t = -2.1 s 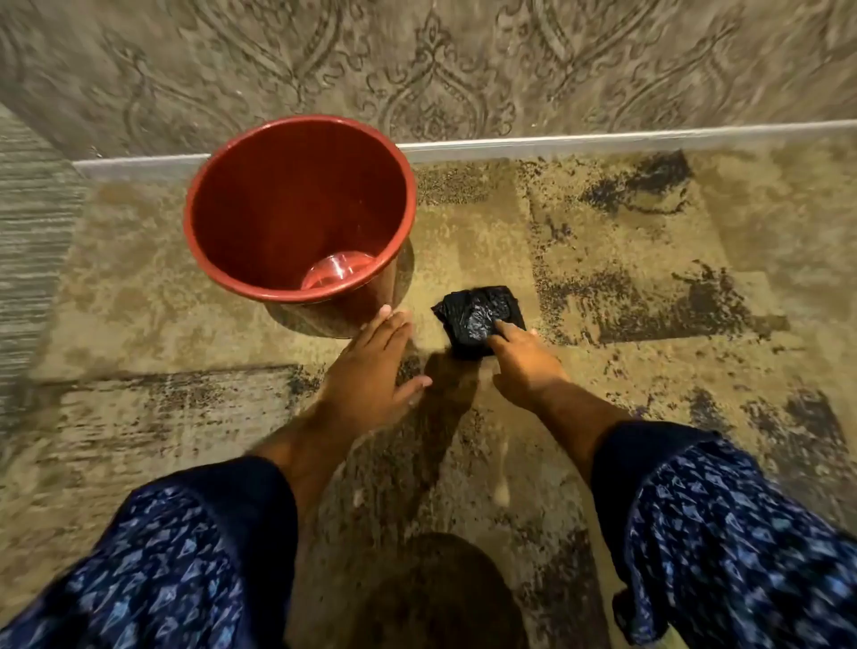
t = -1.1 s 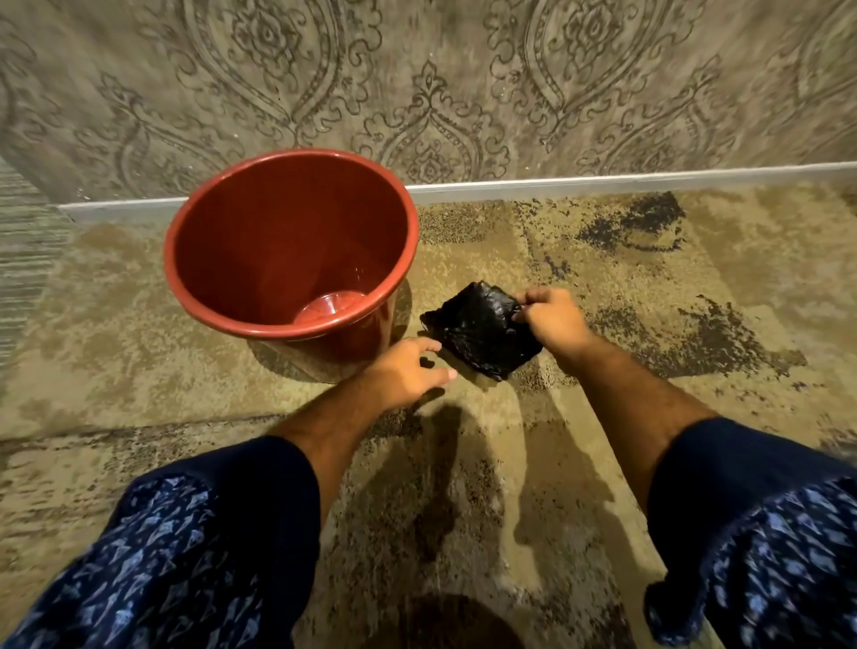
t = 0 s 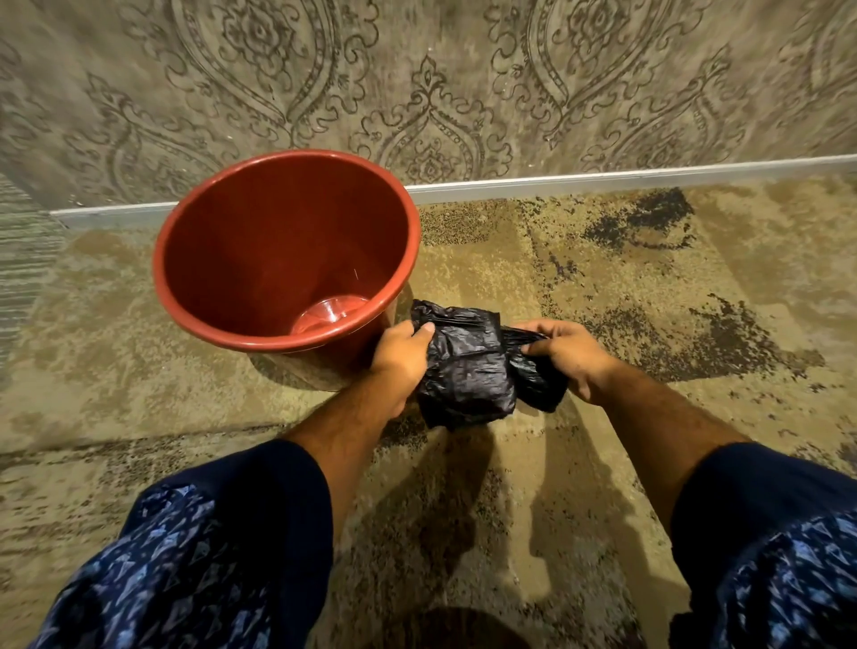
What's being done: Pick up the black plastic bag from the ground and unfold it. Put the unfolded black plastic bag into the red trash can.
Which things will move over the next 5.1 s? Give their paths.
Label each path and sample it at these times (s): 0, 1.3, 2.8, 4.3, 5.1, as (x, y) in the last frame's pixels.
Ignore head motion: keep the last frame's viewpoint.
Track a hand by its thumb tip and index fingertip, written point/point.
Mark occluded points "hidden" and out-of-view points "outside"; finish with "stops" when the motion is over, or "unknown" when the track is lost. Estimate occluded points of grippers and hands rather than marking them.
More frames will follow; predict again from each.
black plastic bag: (479, 364) (506, 331) (481, 230) outside (300, 221)
left hand: (429, 326)/(428, 328) (532, 232)/(525, 218) (424, 168)/(439, 177) outside (147, 225)/(118, 232)
right hand: (528, 353)/(513, 338) (517, 288)/(492, 253) (547, 178)/(529, 188) outside (458, 215)/(462, 194)

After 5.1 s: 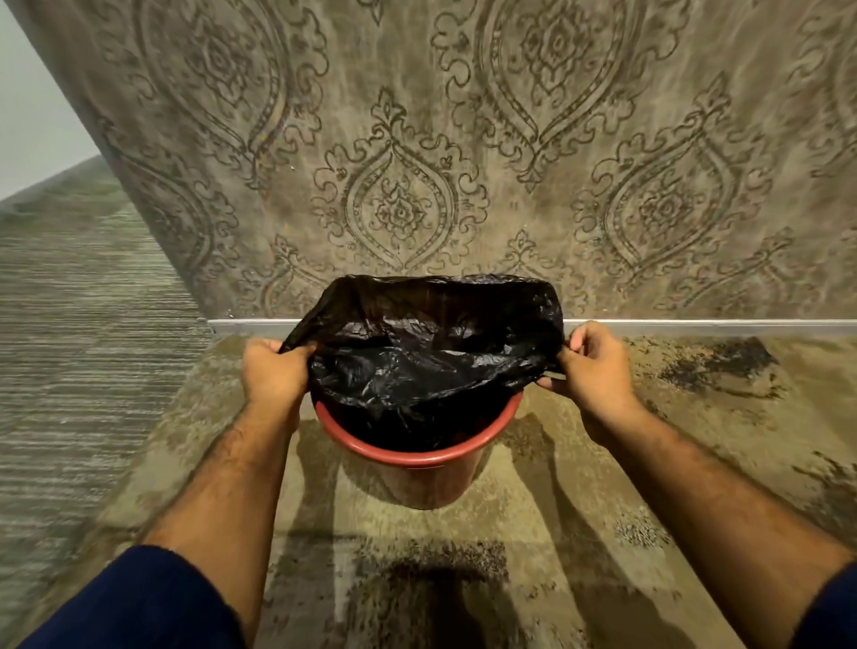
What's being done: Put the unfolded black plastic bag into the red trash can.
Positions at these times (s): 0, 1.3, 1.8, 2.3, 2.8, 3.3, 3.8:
black plastic bag: (426, 355) (417, 365) (421, 365) (422, 362) (425, 360) (430, 374) (428, 379)
left hand: (313, 350)/(294, 354) (306, 342)/(318, 337) (341, 349)/(328, 320) (351, 335)/(342, 320) (352, 330)/(350, 312) (358, 331)/(350, 361) (339, 402)/(345, 385)
right hand: (560, 362)/(568, 348) (529, 342)/(496, 319) (530, 317)/(508, 299) (507, 328)/(496, 322) (494, 332)/(490, 336) (467, 352)/(487, 365) (512, 404)/(519, 349)

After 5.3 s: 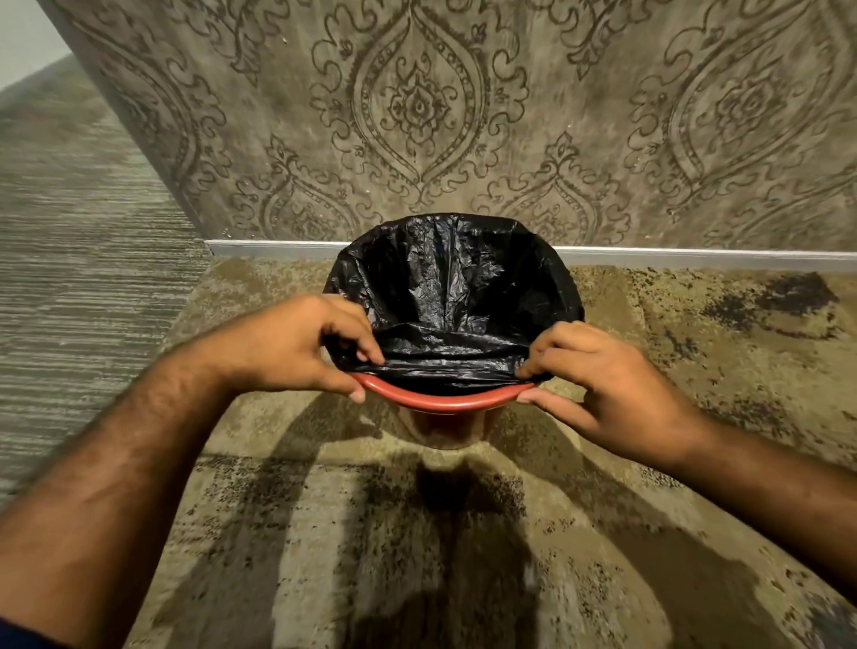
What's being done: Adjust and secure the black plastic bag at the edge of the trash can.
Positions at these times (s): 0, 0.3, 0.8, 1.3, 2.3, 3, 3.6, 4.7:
black plastic bag: (451, 305) (450, 304) (448, 317) (466, 323) (452, 304) (455, 311) (457, 315) (455, 319)
left hand: (365, 396)/(382, 365) (373, 399)/(374, 386) (355, 424)/(362, 417) (361, 456)/(403, 420) (465, 401)/(479, 411) (495, 416)/(506, 428) (505, 418)/(520, 436) (326, 307)/(332, 295)
right hand: (526, 394)/(527, 375) (531, 391)/(534, 377) (549, 401)/(548, 388) (553, 431)/(548, 417) (577, 322)/(568, 357) (587, 328)/(582, 344) (588, 333)/(586, 334) (566, 312)/(567, 295)

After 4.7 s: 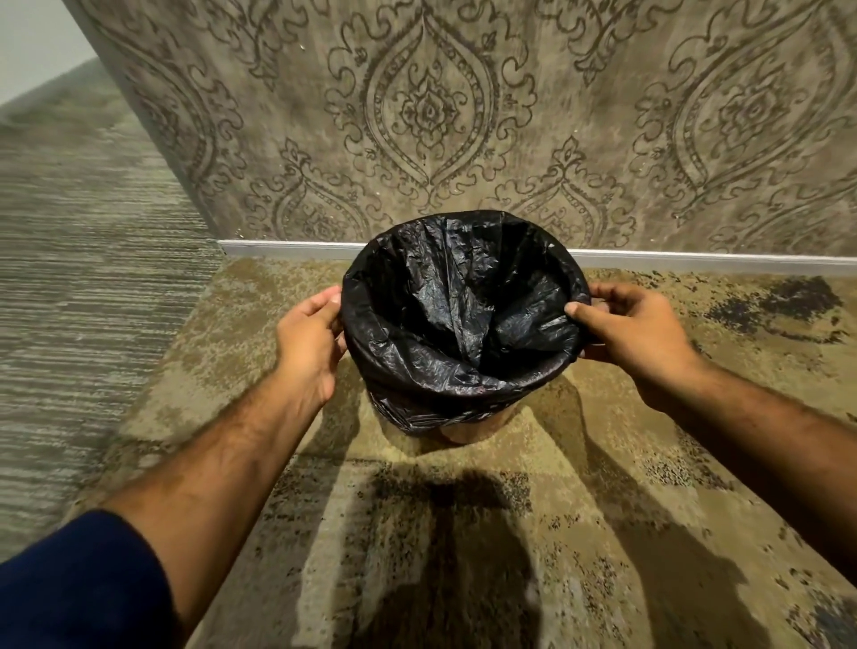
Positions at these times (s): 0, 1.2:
black plastic bag: (463, 314) (452, 251)
red trash can: (459, 340) (439, 273)
right hand: (572, 308)/(573, 292) (522, 290)/(511, 281)

